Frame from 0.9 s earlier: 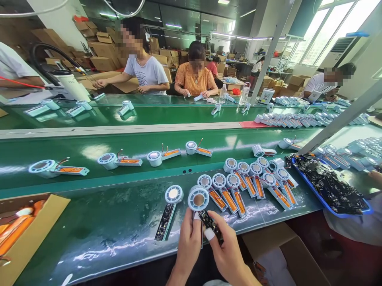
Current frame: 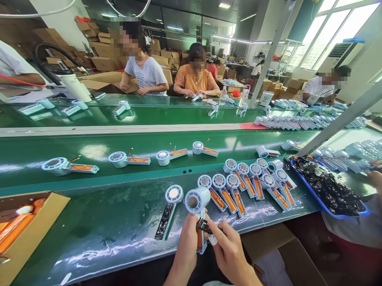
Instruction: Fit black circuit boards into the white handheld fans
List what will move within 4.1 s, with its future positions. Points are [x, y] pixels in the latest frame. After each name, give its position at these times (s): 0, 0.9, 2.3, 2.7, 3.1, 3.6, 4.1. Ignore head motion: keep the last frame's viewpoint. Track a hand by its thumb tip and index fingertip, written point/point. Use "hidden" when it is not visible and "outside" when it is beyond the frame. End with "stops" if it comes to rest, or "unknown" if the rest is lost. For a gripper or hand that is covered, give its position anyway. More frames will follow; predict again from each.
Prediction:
white handheld fan: [198, 207] [193, 203] [241, 136] [249, 139] stops
black circuit board: [204, 226] [197, 218] hidden hidden hidden hidden hidden
white handheld fan with black board: [169, 209] [169, 209] [234, 137] [243, 140] stops
white handheld fan: [204, 149] [204, 149] [204, 149] [211, 135] [184, 139] [189, 190] [200, 179]
white handheld fan: [169, 156] [169, 156] [169, 156] [169, 156] [184, 147] [177, 206] [195, 194]
white handheld fan: [127, 160] [127, 160] [127, 160] [127, 160] [127, 160] [127, 160] [166, 163]
right hand: [215, 237]/[208, 219] [202, 230]/[199, 205] [234, 145]/[235, 140] [210, 151]/[210, 147] [187, 156]/[190, 153] [185, 211]/[188, 199] [196, 195]/[201, 177]

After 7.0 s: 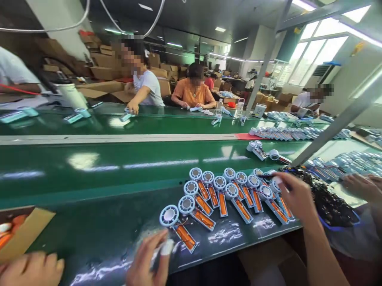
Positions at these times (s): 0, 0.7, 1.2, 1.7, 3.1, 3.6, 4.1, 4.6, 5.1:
white handheld fan: [177, 226] [171, 225] [175, 225] [175, 227] [177, 233] stops
black circuit board: [267, 176] [158, 244] [163, 248] [163, 248] [166, 248] [157, 255] [159, 254] [159, 250] [160, 249]
right hand: [278, 179]/[271, 176] [177, 231]/[174, 233] [182, 236]/[174, 238] [180, 235]/[169, 237] [191, 230]/[184, 224] [190, 240]/[177, 232] [191, 247]/[173, 262] [173, 243]/[166, 245] [177, 235]/[170, 237]

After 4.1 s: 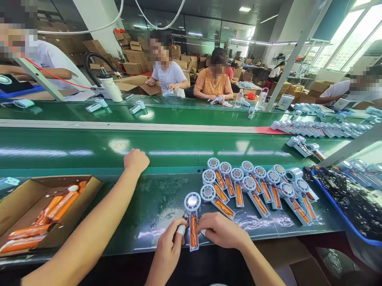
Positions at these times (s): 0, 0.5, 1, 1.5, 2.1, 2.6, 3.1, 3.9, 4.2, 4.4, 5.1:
black circuit board: [180, 228] [181, 225] [182, 225] [179, 228] [178, 227] [182, 228] [178, 231] [179, 232] [180, 232] [180, 231] [207, 231]
left hand: [183, 228]/[188, 228] [184, 223]/[190, 222] [185, 224]/[185, 215] [184, 226]/[189, 216] [181, 225]/[187, 216] [181, 235]/[196, 223] [180, 229]/[185, 214] [183, 229]/[189, 222] [182, 229]/[190, 220] [182, 226]/[191, 218] [182, 218]/[187, 224]
right hand: [207, 229]/[192, 237] [192, 222]/[186, 222] [196, 216]/[189, 217] [195, 218]/[190, 218] [199, 216]/[194, 211] [192, 218]/[190, 216] [192, 213]/[191, 210] [191, 221]/[181, 220] [195, 220]/[184, 208] [194, 218]/[185, 214] [193, 217]/[196, 219]

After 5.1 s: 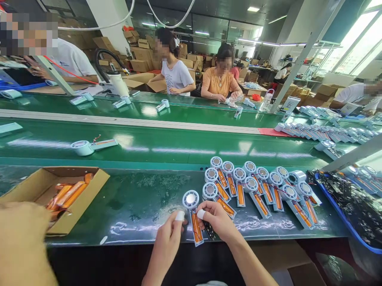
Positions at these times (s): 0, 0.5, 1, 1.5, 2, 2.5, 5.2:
white handheld fan: [193, 214] [193, 211] [193, 211] [194, 211] [193, 211] [191, 205] [188, 198]
black circuit board: [209, 228] [209, 223] [213, 212] [204, 223] [203, 217] [198, 225] [190, 204]
left hand: [184, 214]/[188, 221] [192, 208]/[191, 210] [194, 211]/[192, 205] [189, 210]/[196, 207] [192, 212]/[195, 209] [194, 212]/[192, 204] unknown
right hand: [195, 213]/[198, 216] [202, 206]/[204, 207] [208, 213]/[207, 203] [195, 225]/[207, 244] [202, 222]/[199, 224] [198, 229]/[196, 206] [325, 180]/[319, 177]

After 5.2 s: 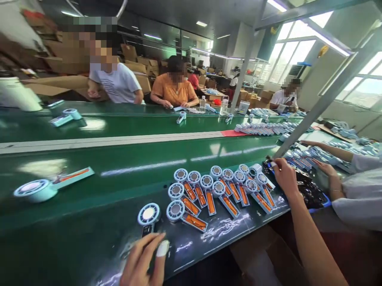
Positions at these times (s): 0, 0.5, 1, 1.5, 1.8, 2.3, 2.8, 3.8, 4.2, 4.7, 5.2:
white handheld fan: [184, 216] [185, 214] [182, 223] [179, 220] [177, 229] [168, 231] [188, 228] stops
black circuit board: [270, 164] [171, 240] [161, 230] [159, 238] [152, 261] [165, 265] [168, 252] [176, 242] stops
right hand: [272, 167]/[268, 165] [193, 218]/[188, 217] [190, 217]/[189, 224] [187, 221]/[184, 215] [186, 223]/[182, 222] [174, 242]/[167, 244] [195, 223]/[191, 224] [189, 231]/[185, 233] [191, 231]/[183, 236] [189, 231]/[184, 237] [185, 233]/[183, 239]

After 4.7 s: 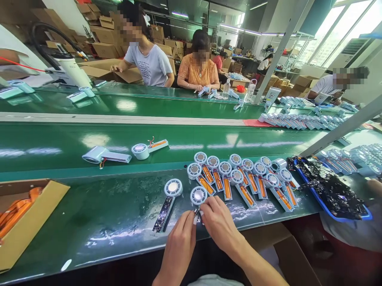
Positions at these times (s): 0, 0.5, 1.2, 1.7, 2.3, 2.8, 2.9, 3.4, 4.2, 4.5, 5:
black circuit board: [195, 215] [194, 217] [196, 214] [192, 218] [187, 223] [187, 223] [187, 224] [188, 226] [186, 224] stops
left hand: [192, 222]/[198, 213] [191, 222]/[199, 218] [190, 220]/[196, 226] [189, 224]/[197, 220] [191, 222]/[194, 220] [197, 217]/[200, 220] [196, 217]/[198, 221] [193, 222]/[197, 213] [192, 220]/[199, 214] [189, 223]/[194, 208] [180, 231]/[198, 215]
right hand: [205, 210]/[200, 215] [202, 211]/[199, 216] [202, 211]/[197, 211] [211, 213]/[204, 213] [202, 213]/[199, 206] [204, 222]/[194, 215] [203, 221]/[194, 218] [204, 212]/[198, 216] [202, 212]/[196, 214] [212, 222]/[200, 218] [199, 209]/[199, 208]

